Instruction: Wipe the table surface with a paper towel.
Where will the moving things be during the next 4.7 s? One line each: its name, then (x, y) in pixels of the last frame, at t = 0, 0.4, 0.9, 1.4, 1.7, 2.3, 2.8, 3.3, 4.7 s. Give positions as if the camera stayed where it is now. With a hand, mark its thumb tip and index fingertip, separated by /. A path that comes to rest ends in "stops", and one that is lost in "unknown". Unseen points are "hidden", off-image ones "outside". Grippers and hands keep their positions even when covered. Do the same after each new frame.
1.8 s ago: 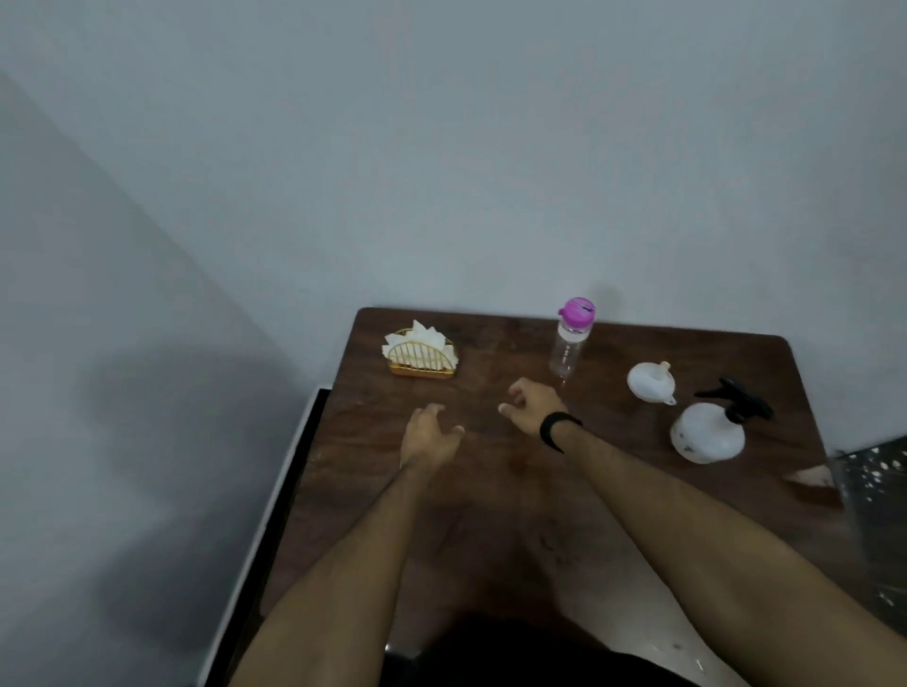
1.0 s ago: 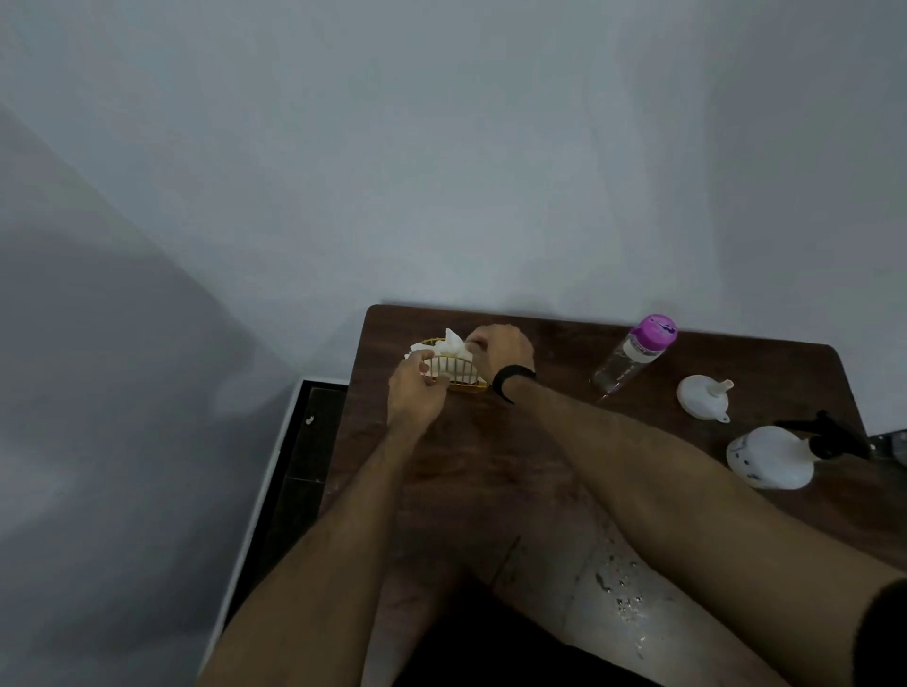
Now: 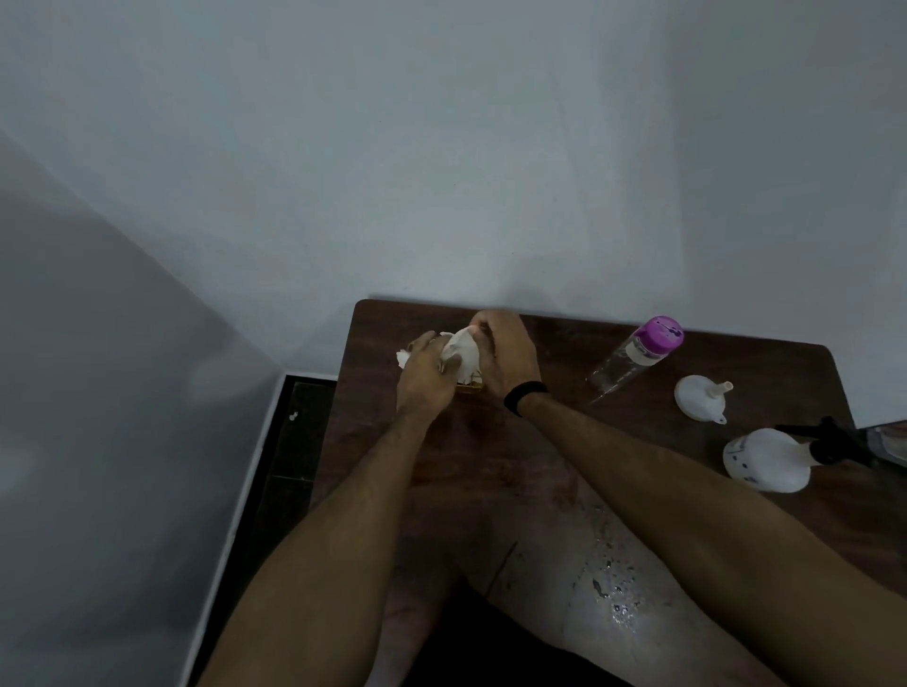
white paper towel: (462, 351) (462, 344) (466, 326) (483, 320) (511, 335) (521, 372) (516, 379) (529, 418) (623, 562)
left hand: (455, 353)/(449, 338) (473, 350)/(454, 343) (460, 346)/(438, 325) (454, 343)/(444, 326) (436, 342)/(434, 336) (443, 348)/(429, 357) (524, 385)/(510, 395) (508, 389)/(520, 403) (574, 546)/(553, 506)
right hand: (479, 327)/(476, 334) (486, 326)/(486, 331) (497, 308)/(499, 314) (512, 308)/(507, 315) (550, 295)/(542, 297) (513, 334)/(512, 337) (528, 370)/(518, 357) (556, 384)/(534, 399) (613, 591)/(611, 543)

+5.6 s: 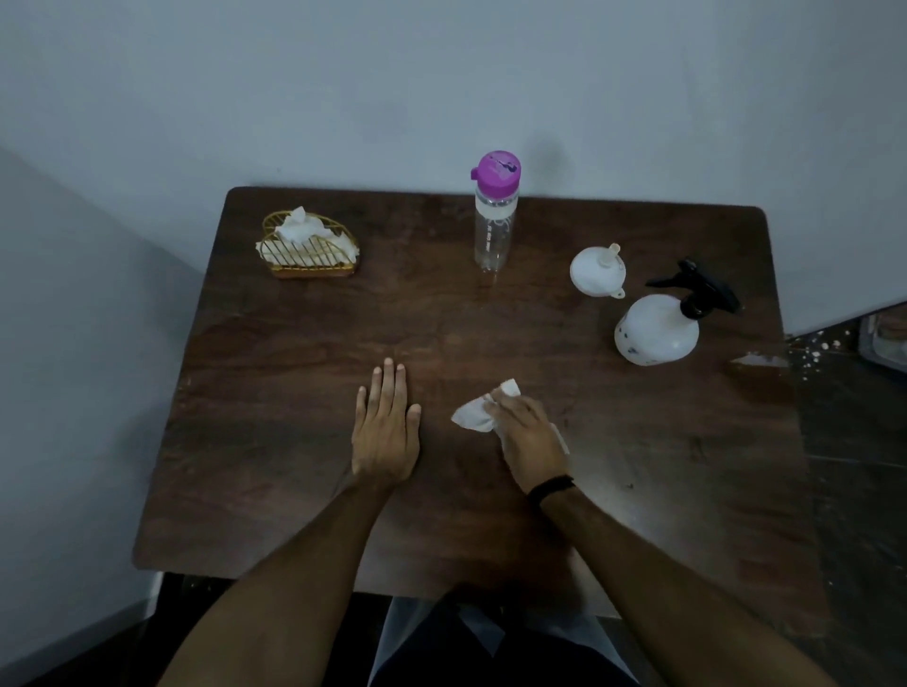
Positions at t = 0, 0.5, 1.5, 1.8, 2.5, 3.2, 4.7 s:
white paper towel: (490, 409) (442, 396) (466, 424) (456, 443) (427, 465) (483, 418) (530, 415)
left hand: (410, 404)/(396, 370) (399, 396)/(387, 362) (399, 397)/(386, 362) (399, 398)/(385, 362) (399, 397)/(386, 362) (400, 397)/(387, 363) (459, 399)/(443, 362)
right hand: (503, 426)/(490, 398) (445, 416)/(439, 371) (486, 443)/(477, 410) (473, 474)/(460, 441) (429, 479)/(421, 468) (489, 425)/(483, 423) (541, 428)/(532, 411)

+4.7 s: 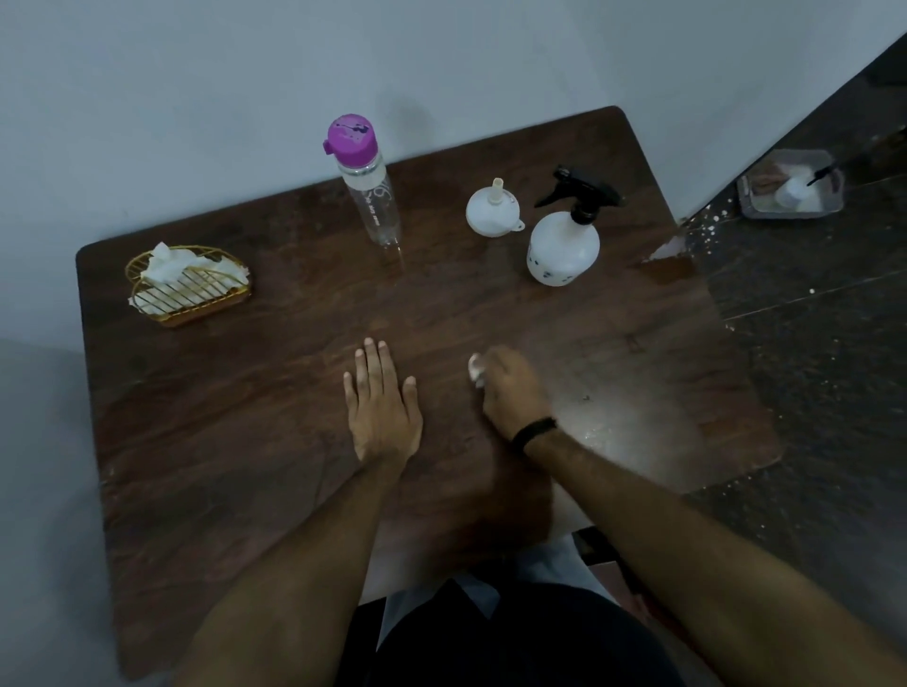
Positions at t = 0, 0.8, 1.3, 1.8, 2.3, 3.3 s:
white paper towel: (476, 370) (452, 449) (552, 336) (649, 377) (839, 372) (655, 427)
left hand: (404, 380)/(376, 350) (419, 376)/(379, 352) (491, 341)/(472, 316) (601, 374)/(596, 365) (771, 380)/(766, 372) (679, 408)/(668, 387)
right hand: (490, 377)/(477, 365) (467, 451)/(459, 456) (559, 339)/(545, 321) (655, 389)/(655, 370) (836, 382)/(847, 369) (654, 428)/(654, 432)

